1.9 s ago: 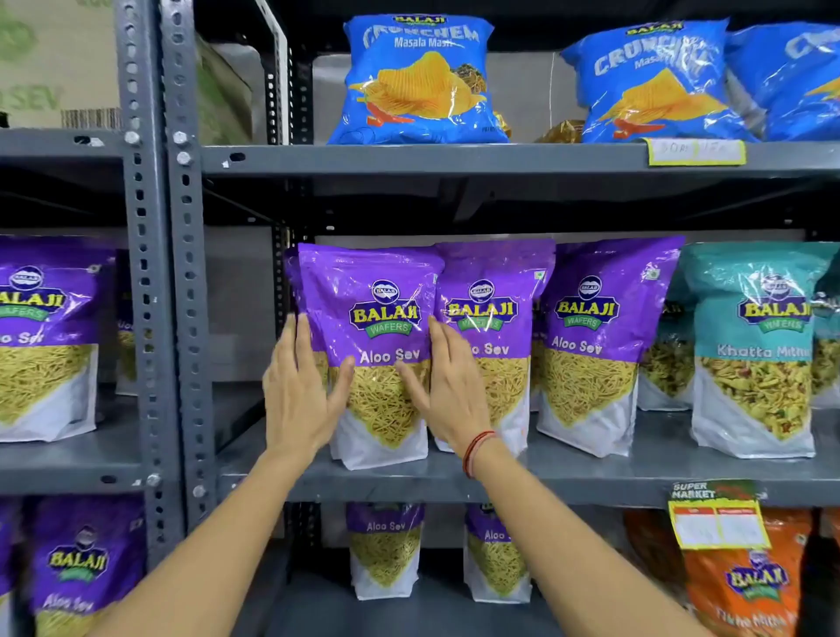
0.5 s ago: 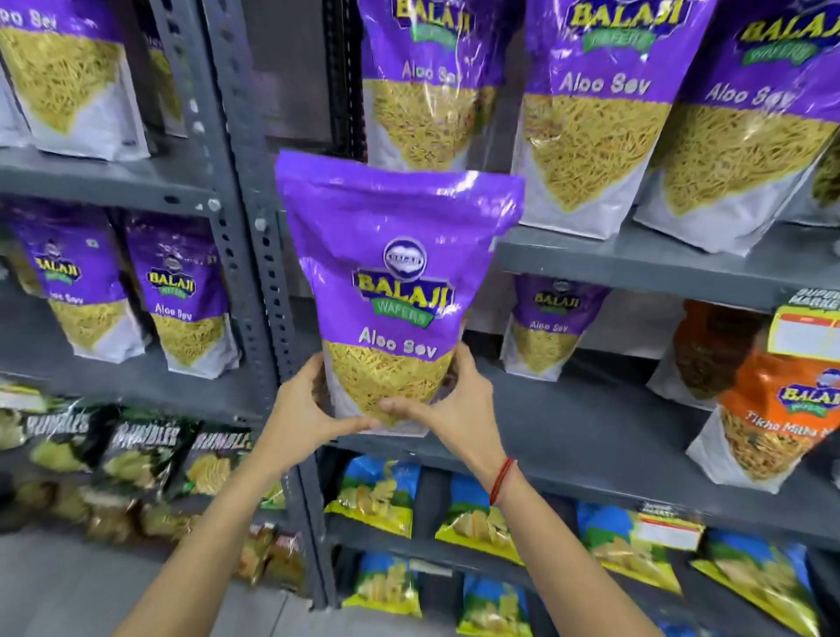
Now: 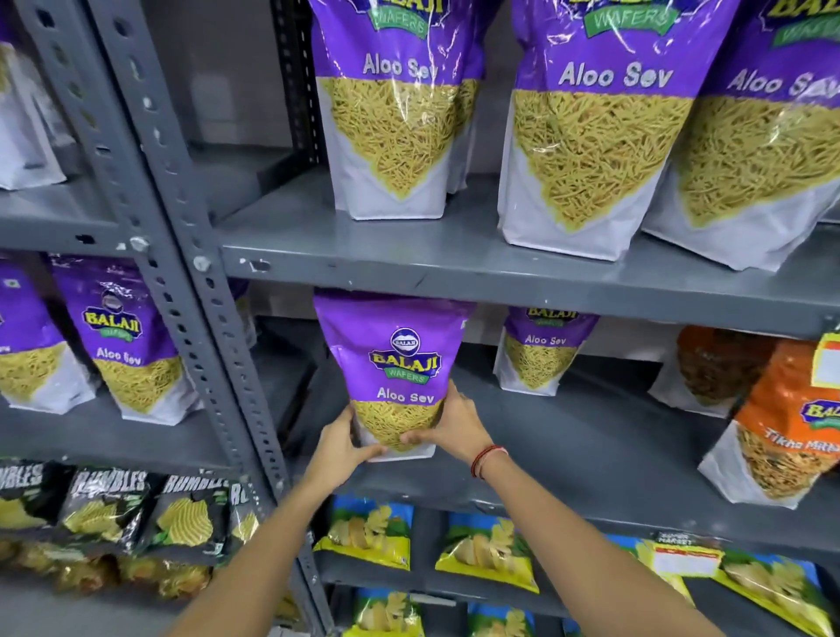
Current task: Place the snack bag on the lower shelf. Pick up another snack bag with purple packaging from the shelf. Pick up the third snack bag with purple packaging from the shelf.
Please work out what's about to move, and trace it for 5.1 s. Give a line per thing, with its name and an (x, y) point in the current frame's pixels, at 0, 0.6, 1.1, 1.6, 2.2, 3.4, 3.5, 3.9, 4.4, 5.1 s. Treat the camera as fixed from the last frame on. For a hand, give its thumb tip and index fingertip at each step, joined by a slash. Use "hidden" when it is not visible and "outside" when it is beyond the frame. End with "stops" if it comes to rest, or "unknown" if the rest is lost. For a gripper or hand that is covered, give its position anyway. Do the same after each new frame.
purple Balaji Aloo Sev bag: (395, 377) (415, 378) (420, 384) stops
purple Balaji Aloo Sev bag: (604, 79) (604, 79) (604, 79) (592, 73) (757, 170) (589, 414) (588, 408) (590, 417) stops
purple Balaji Aloo Sev bag: (768, 98) (768, 98) (768, 98) (768, 98) (768, 98) (768, 98) (768, 98) (768, 98) (768, 98) (721, 62)
left hand: (389, 454)/(373, 413) (396, 438)/(383, 420) (508, 188)/(491, 159) (556, 195)/(535, 173) (665, 359)/(599, 256) (570, 468)/(542, 432) (563, 466)/(539, 433) (634, 434)/(628, 406) (696, 103)/(674, 134) (659, 209)/(653, 176)
right hand: (397, 440)/(426, 385) (432, 416)/(469, 379) (630, 210)/(665, 187) (578, 214)/(630, 182) (686, 381)/(758, 292) (593, 482)/(613, 431) (594, 481)/(615, 431) (642, 429)/(664, 403) (752, 202)/outside (728, 201)/(739, 143)

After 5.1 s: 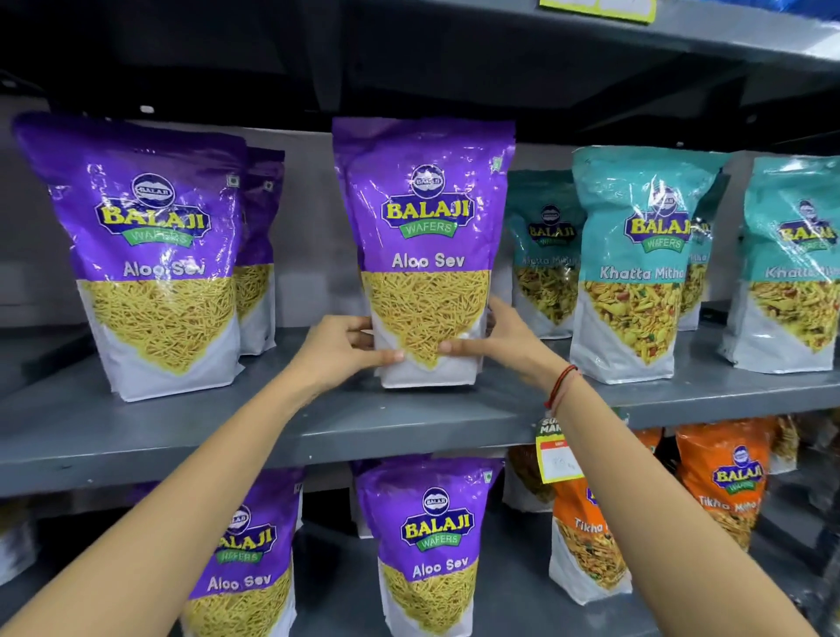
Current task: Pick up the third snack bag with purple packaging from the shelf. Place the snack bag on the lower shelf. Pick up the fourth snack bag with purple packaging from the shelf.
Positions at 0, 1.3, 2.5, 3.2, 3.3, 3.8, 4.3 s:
purple Balaji Aloo Sev bag: (155, 259) (155, 259) (184, 263) (182, 261) (182, 259) (174, 318) (174, 318)
left hand: (402, 358)/(396, 331) (271, 335)/(256, 303) (129, 402)/(150, 351) (134, 415)/(151, 363) (133, 414)/(148, 363) (67, 550)/(62, 534) outside/(198, 627)
right hand: (438, 349)/(451, 303) (422, 296)/(453, 277) (167, 393)/(232, 357) (191, 412)/(239, 374) (190, 413)/(241, 374) (227, 522)/(239, 511) outside/(292, 571)

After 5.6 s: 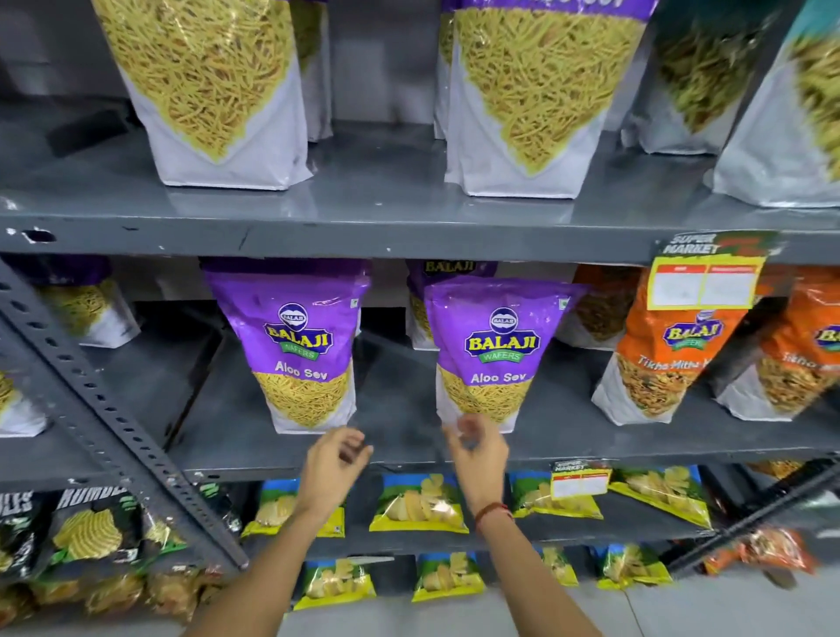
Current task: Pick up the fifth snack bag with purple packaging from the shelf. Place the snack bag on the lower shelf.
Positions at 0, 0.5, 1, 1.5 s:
purple Balaji Aloo Sev bag: (495, 359) (513, 366) (483, 359) (479, 365)
left hand: (369, 452)/(364, 442) (466, 440)/(449, 406) (443, 425)/(423, 393) (437, 423)/(413, 402)
right hand: (443, 427)/(456, 424) (497, 433)/(517, 391) (473, 426)/(493, 386) (480, 430)/(504, 402)

